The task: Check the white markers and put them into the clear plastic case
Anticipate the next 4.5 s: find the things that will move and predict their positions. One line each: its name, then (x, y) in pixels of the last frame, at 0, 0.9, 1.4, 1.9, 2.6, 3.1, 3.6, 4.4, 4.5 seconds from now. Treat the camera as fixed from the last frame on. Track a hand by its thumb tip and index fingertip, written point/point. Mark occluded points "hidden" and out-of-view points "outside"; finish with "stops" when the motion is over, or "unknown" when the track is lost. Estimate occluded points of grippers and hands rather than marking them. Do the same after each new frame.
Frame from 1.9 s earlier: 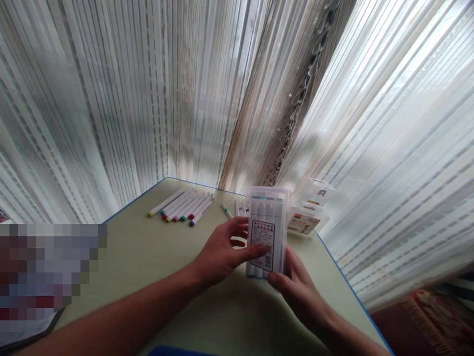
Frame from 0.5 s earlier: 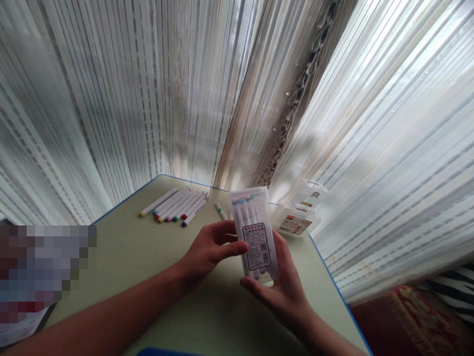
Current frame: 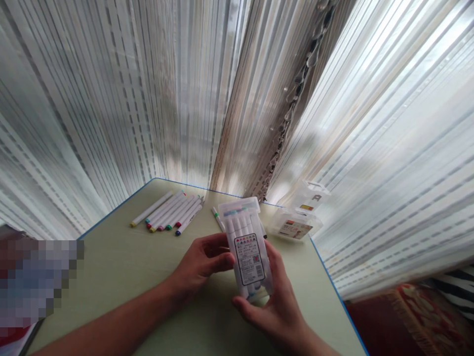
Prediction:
clear plastic case full of markers: (247, 249) (250, 251) (246, 262) (233, 270) (244, 258) (237, 246) (238, 242) (295, 168) (291, 170)
left hand: (240, 259)/(245, 242) (237, 250)/(243, 241) (233, 256)/(240, 243) (236, 262)/(243, 254) (237, 249)/(241, 240) (232, 244)/(233, 231) (238, 253)/(232, 230) (288, 177)/(283, 162) (287, 177)/(282, 157)
right hand: (236, 299)/(261, 241) (240, 300)/(260, 245) (271, 306)/(247, 258) (252, 291)/(231, 287) (255, 280)/(237, 264) (269, 252)/(253, 247) (273, 250)/(264, 239) (302, 160)/(293, 124) (300, 163)/(291, 136)

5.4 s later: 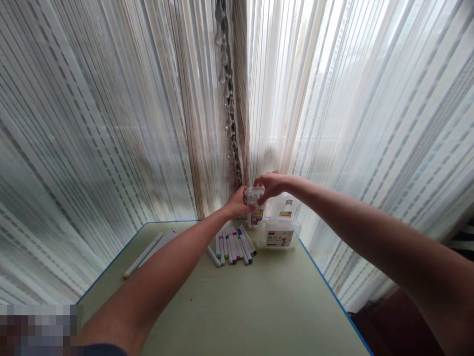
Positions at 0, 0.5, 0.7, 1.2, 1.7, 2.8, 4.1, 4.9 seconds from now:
empty clear plastic case: (284, 209) (284, 209) (284, 209) (284, 209) (284, 209) (284, 209) (284, 209) (275, 233)
left hand: (257, 212)/(252, 192) (257, 212)/(252, 193) (257, 213)/(253, 194) (251, 221)/(249, 213) (230, 271)/(227, 266) (221, 285)/(214, 300) (225, 282)/(210, 295) (227, 286)/(211, 299)
right hand: (258, 206)/(255, 191) (258, 207)/(254, 192) (259, 207)/(254, 191) (257, 203)/(252, 181) (242, 261)/(242, 253) (239, 275)/(255, 290) (284, 198)/(287, 187) unknown

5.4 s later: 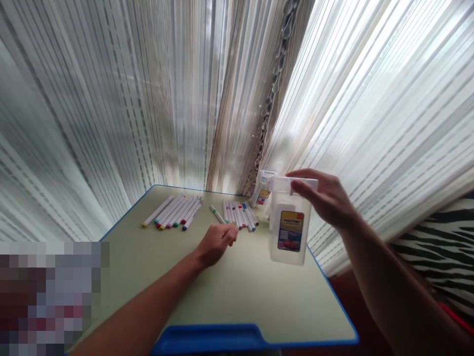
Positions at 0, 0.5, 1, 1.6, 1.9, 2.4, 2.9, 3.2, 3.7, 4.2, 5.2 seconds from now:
empty clear plastic case: (291, 222) (232, 219) (233, 218) (232, 220) (232, 221) (232, 221) (230, 218) (231, 218) (236, 222) (231, 230) (228, 235)
left hand: (238, 228)/(233, 243) (231, 229)/(239, 220) (233, 228)/(239, 223) (236, 231)/(241, 218) (236, 231)/(241, 218) (237, 232)/(241, 219) (234, 227)/(239, 216) (234, 226)/(239, 216) (234, 232)/(244, 226) (235, 224)/(238, 216) (234, 218)/(236, 214)
right hand: (289, 183)/(286, 180) (239, 175)/(230, 184) (239, 196)/(236, 189) (240, 202)/(240, 194) (239, 202)/(240, 196) (240, 203)/(240, 197) (237, 201)/(245, 203) (237, 199)/(238, 200) (239, 204)/(235, 191) (230, 213)/(229, 200) (230, 215)/(228, 205)

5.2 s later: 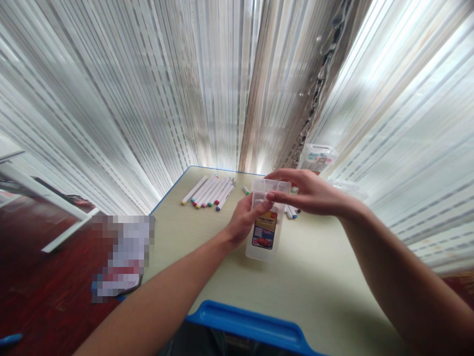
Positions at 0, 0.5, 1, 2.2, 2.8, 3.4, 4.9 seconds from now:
empty clear plastic case: (267, 222) (268, 220) (268, 220) (275, 221) (280, 211) (270, 184) (280, 248)
left hand: (273, 202)/(274, 197) (275, 203)/(274, 196) (275, 203)/(273, 196) (284, 219)/(277, 200) (284, 230)/(271, 198) (268, 200)/(254, 178) (282, 243)/(290, 219)
right hand: (268, 199)/(264, 186) (273, 198)/(265, 185) (273, 197)/(266, 184) (290, 163)/(292, 182) (295, 154)/(291, 166) (303, 176)/(293, 168) (291, 301)/(297, 278)

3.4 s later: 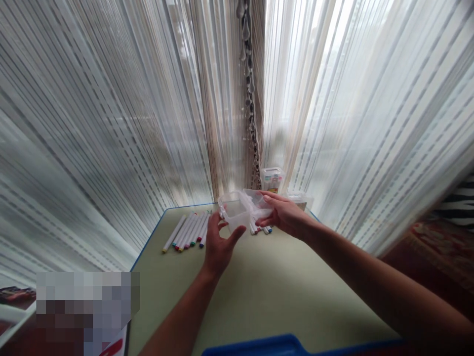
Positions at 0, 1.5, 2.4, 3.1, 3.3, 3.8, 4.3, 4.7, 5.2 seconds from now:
empty clear plastic case: (241, 212) (260, 266) (267, 268) stops
left hand: (242, 226)/(228, 209) (258, 261)/(262, 237) (163, 294)/(160, 311) (196, 281)/(194, 283) (238, 286)/(227, 246) (260, 300)/(247, 248) (227, 252)/(228, 239) (217, 227)/(218, 226) (208, 235)/(206, 232)
right hand: (264, 198)/(256, 193) (284, 315)/(285, 290) (283, 238)/(301, 248) (282, 232)/(298, 243) (282, 232)/(281, 236) (280, 232)/(276, 232) (281, 228)/(278, 233) (282, 227)/(284, 236) (281, 227)/(283, 234)

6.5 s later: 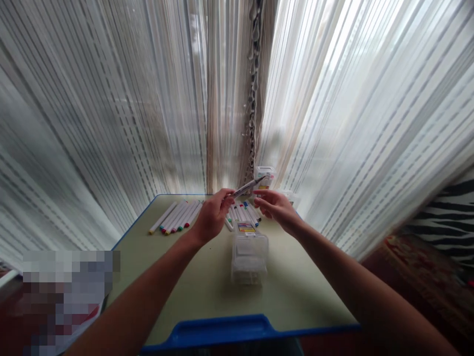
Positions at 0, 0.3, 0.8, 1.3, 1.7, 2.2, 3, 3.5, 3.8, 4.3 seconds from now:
white marker with dark blue cap: (248, 186) (243, 199) (249, 212) (243, 214) stops
left hand: (232, 202)/(234, 198) (229, 211)/(233, 207) (237, 220)/(242, 214) (232, 217)/(236, 213) stops
right hand: (254, 203)/(252, 198) (254, 214)/(253, 210) (260, 213)/(259, 208) (262, 213)/(262, 209) stops

